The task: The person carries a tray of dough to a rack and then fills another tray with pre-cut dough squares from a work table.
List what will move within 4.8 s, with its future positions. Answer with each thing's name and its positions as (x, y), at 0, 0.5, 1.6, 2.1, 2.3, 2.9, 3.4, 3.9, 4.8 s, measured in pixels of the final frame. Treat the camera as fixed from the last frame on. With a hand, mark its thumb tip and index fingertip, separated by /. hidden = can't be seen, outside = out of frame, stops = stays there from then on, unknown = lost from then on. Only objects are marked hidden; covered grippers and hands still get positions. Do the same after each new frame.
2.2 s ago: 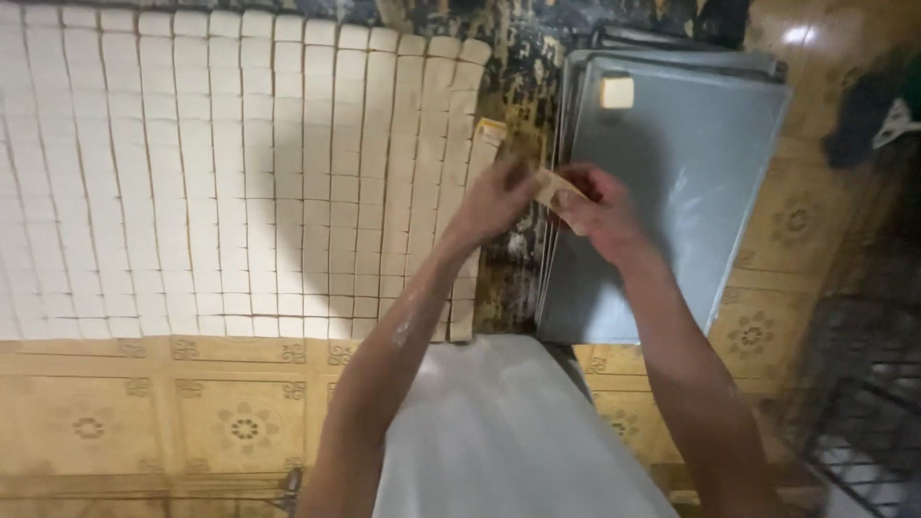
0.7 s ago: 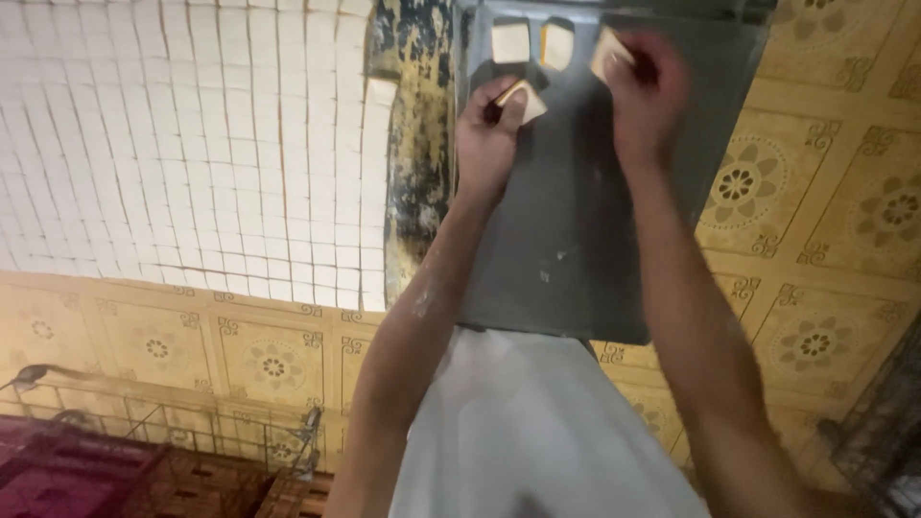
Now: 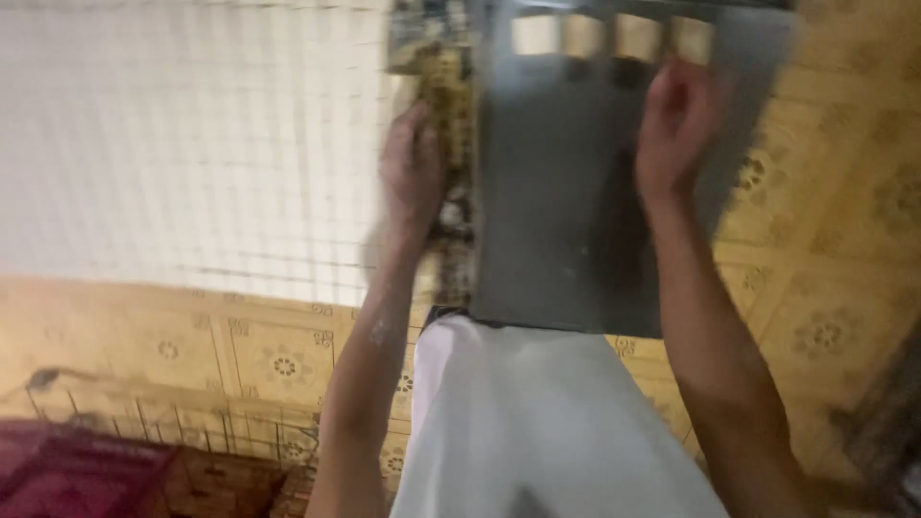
dough square: hidden (408, 136) (596, 190) (741, 50) (743, 43) stops
dough square: hidden hidden (571, 189) (614, 183) (602, 184) (512, 90) (514, 75) (516, 84) (527, 80)
dough square: hidden hidden (547, 184) (591, 185) (576, 184) (483, 135) (556, 95) (552, 86) (572, 82)
left hand: (430, 135)/(426, 110) (366, 156)/(352, 112) (577, 197)/(568, 167) (602, 183)/(592, 169) (586, 184)/(580, 170) (480, 139)/(474, 116) (504, 139)/(501, 99) (515, 103)/(513, 82) (419, 280)/(423, 245)
right hand: (648, 84)/(655, 66) (370, 150)/(387, 137) (593, 196)/(597, 179) (773, 55)/(777, 63) (778, 67)/(811, 34) (517, 91)/(521, 70) (567, 103)/(579, 81) (538, 101)/(554, 78) (471, 235)/(486, 212)

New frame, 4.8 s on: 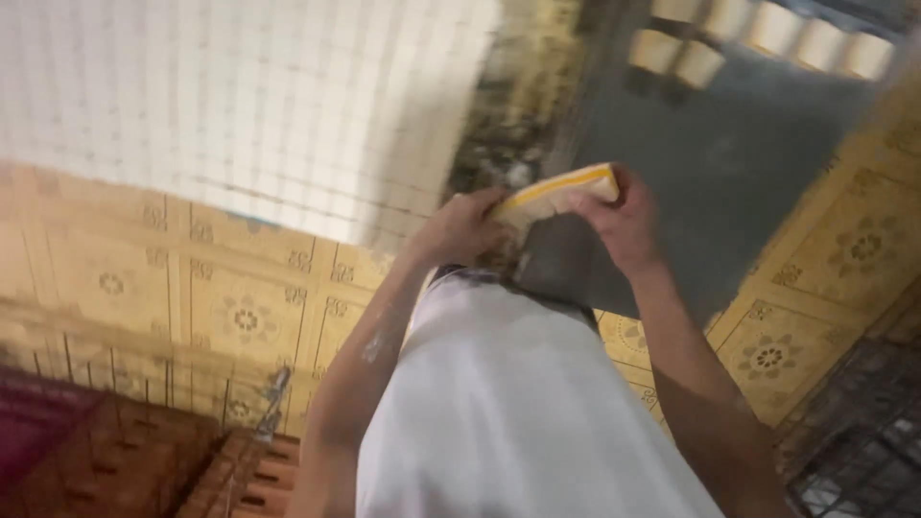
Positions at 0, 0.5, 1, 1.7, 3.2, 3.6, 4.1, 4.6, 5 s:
dough square: (602, 183) (700, 199) (741, 104) (742, 86) stops
dough square: (571, 189) (665, 193) (662, 181) (787, 110) stops
dough square: (540, 199) hidden hidden (665, 162) (825, 119) stops
dough square: hidden hidden hidden hidden (664, 132) (684, 119) stops
dough square: hidden hidden hidden hidden (610, 129) (552, 182) (620, 192) (717, 141) (724, 136)
dough square: hidden (555, 180) (557, 183) (570, 184) hidden (531, 171) (593, 191) (672, 175) (755, 151)
left hand: (507, 234)/(514, 198) (710, 204)/(702, 187) (686, 193)/(670, 169) (721, 175)/(706, 148) (613, 145)/(612, 108) (537, 176)/(564, 142) (614, 216)/(624, 175) (700, 185)/(696, 164) (750, 152)/(753, 136)
right hand: (569, 197)/(587, 177) (713, 203)/(719, 182) (768, 112)/(792, 92) (829, 111)/(849, 100) (662, 131)/(672, 105) (678, 147)/(693, 129) (632, 196)/(641, 178) (752, 155)/(761, 137) (796, 152)/(808, 147)

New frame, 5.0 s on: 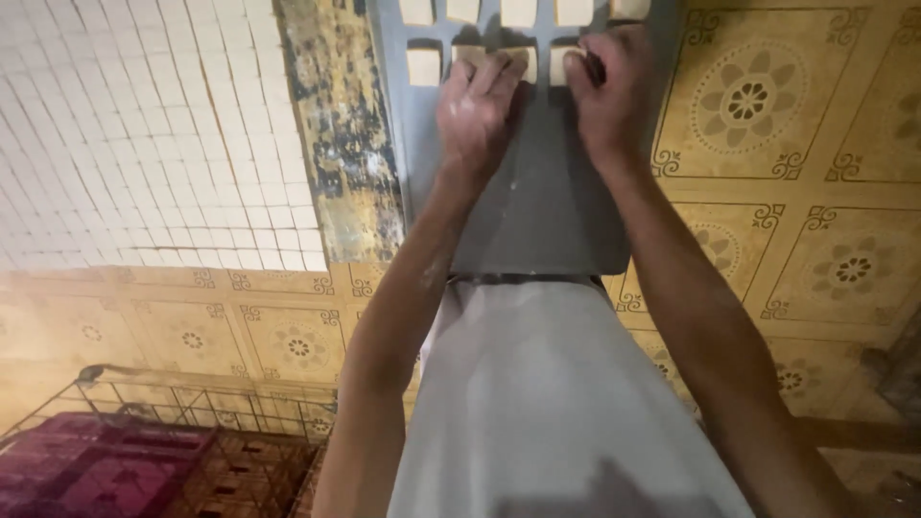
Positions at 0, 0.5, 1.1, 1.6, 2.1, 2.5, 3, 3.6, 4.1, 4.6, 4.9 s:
dough square: hidden hidden (299, 16) (363, 108) (480, 154) (602, 85) (625, 53) stops
dough square: hidden hidden (274, 12) (368, 83) (455, 147) (478, 148) (464, 167) (426, 114) stops
dough square: hidden hidden (261, 23) (348, 86) (431, 146) (446, 149) (437, 162) (439, 147) (473, 116) stops
dough square: hidden hidden hidden hidden (266, 30) (266, 30) (266, 30) (266, 30) (262, 38) (258, 46) (298, 108)
left hand: (525, 73)/(517, 57) (254, 53)/(237, 19) (225, 25)/outside (250, 47)/outside (443, 158)/(433, 127) (459, 151)/(448, 131) (428, 163)/(427, 145) (407, 158)/(391, 125) (326, 157)/(321, 129) (213, 99)/(196, 55) (217, 122)/(230, 111)
right hand: (572, 56)/(582, 46) (305, 55)/(310, 61) (226, 22)/outside (301, 114)/(316, 93) (461, 166)/(466, 144) (593, 91)/(610, 71) (442, 183)/(448, 168) (424, 154)/(427, 133) (419, 148)/(422, 129) (213, 68)/(215, 37) (233, 123)/(234, 100)

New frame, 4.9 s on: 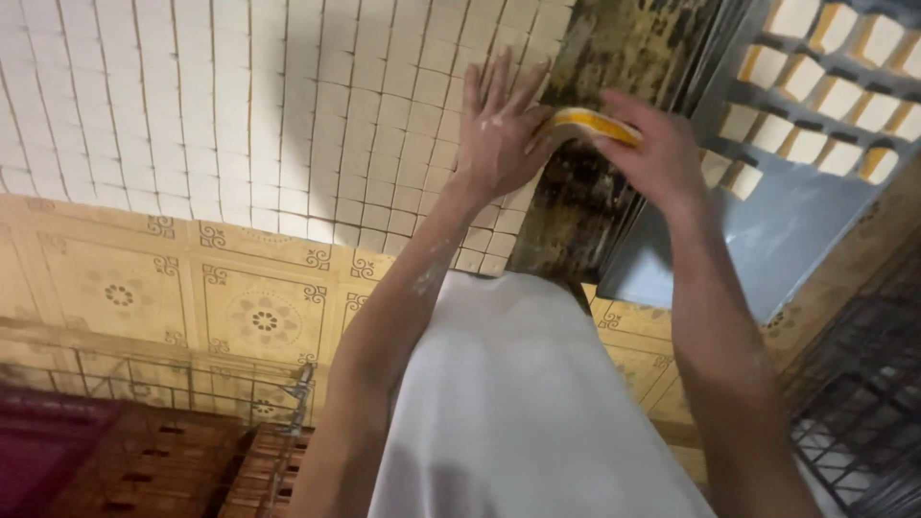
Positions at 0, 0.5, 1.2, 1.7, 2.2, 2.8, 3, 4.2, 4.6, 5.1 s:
dough square: (622, 134) (629, 204) (746, 244) (781, 190) stops
dough square: (590, 122) (639, 163) (699, 212) (736, 235) (812, 198) stops
dough square: (560, 121) (612, 161) (679, 212) (744, 220) (806, 228) (845, 203) stops
dough square: hidden hidden (546, 122) (546, 122) (546, 122) (546, 122) (553, 112) (661, 259) (662, 272) (684, 212)
dough square: hidden hidden hidden hidden hidden hidden hidden (633, 248) (643, 235) (668, 250)
dough square: hidden hidden hidden hidden hidden hidden hidden (604, 241) (617, 230) (651, 245)
left hand: (566, 131)/(557, 116) (598, 156)/(597, 117) (741, 232)/(734, 207) (766, 236)/(760, 216) (828, 249)/(837, 223) (626, 232)/(622, 212) (530, 218)/(530, 187) (649, 253)/(640, 245) (677, 252)/(665, 234) (690, 265)/(692, 243)
right hand: (592, 140)/(595, 115) (619, 218)/(624, 195) (775, 266)/(781, 252) (797, 268)/(809, 257) (855, 247)/(868, 231) (659, 219)/(663, 204) (558, 144)/(584, 110) (664, 269)/(664, 244) (704, 297)/(697, 284) (695, 273)/(706, 257)

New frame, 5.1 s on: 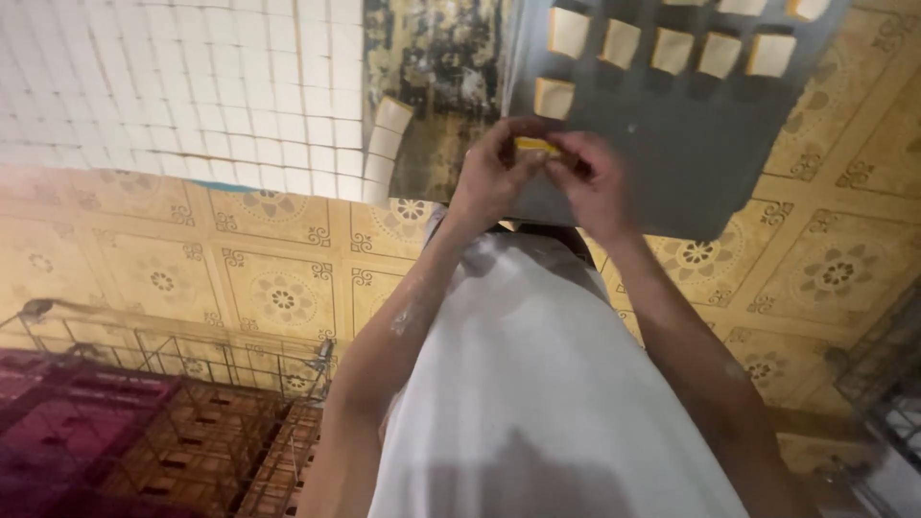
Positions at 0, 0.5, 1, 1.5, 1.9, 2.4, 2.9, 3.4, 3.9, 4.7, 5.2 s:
dough square: (544, 150) (605, 100) stops
dough square: (524, 147) (578, 140) (653, 104) stops
dough square: (393, 115) (393, 115) (393, 115) (384, 160) (501, 156) (610, 189) (700, 109) stops
dough square: (384, 142) (384, 142) (384, 142) (428, 151) (466, 158) (586, 161) (661, 185) (750, 116) stops
dough square: (378, 168) (378, 168) (378, 168) (406, 167) (431, 165) (534, 176) (646, 188) (641, 187) (521, 149) (542, 147) (546, 133)
dough square: (374, 191) (374, 191) hidden hidden hidden hidden hidden hidden (466, 191) (578, 153) (589, 141)
left hand: (537, 152)/(534, 124) (584, 154)/(580, 117) (536, 167)/(544, 132) (369, 193)/(355, 148) (436, 192)/(417, 155) (605, 165)/(594, 148) (672, 179)/(671, 164) (648, 194)/(653, 168) (466, 191)/(470, 150) (546, 161)/(553, 143) (446, 112)/(442, 76)
right hand: (546, 162)/(551, 139) (611, 141)/(620, 116) (604, 156)/(604, 144) (370, 174)/(379, 146) (472, 167)/(493, 131) (626, 196)/(636, 177) (693, 176)/(698, 153) (731, 150)/(759, 126) (520, 155)/(528, 141) (577, 153)/(598, 140) (562, 149)/(571, 139)

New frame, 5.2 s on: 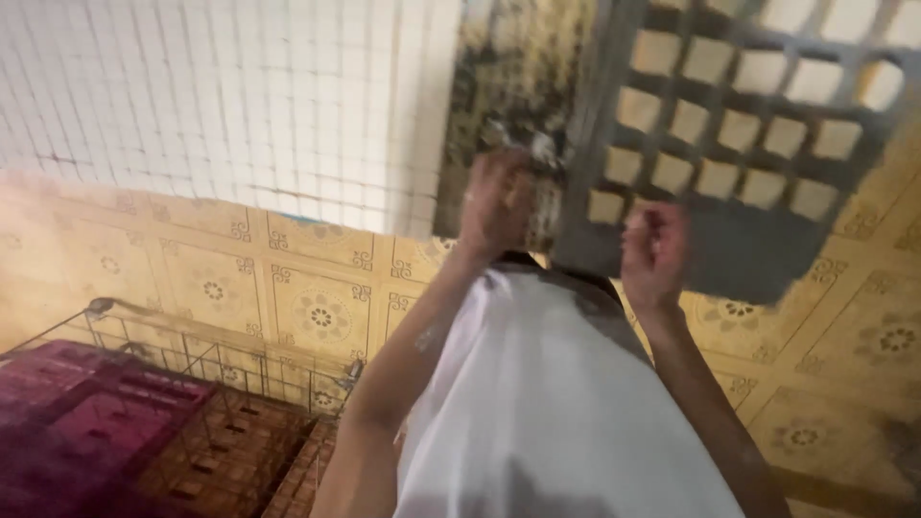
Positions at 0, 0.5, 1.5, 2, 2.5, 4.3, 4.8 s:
dough square: hidden hidden (534, 163) (638, 247) (701, 242) hidden hidden
short dough strip: hidden outside (517, 131) (602, 234) (632, 260) hidden hidden
short dough strip: hidden hidden outside hidden hidden (416, 25) (434, 66)
right hand: (629, 218)/(638, 210) outside (521, 151)/(536, 122) (623, 257)/(638, 235) (706, 245)/(719, 225) (415, 3)/outside (431, 83)/(432, 44)

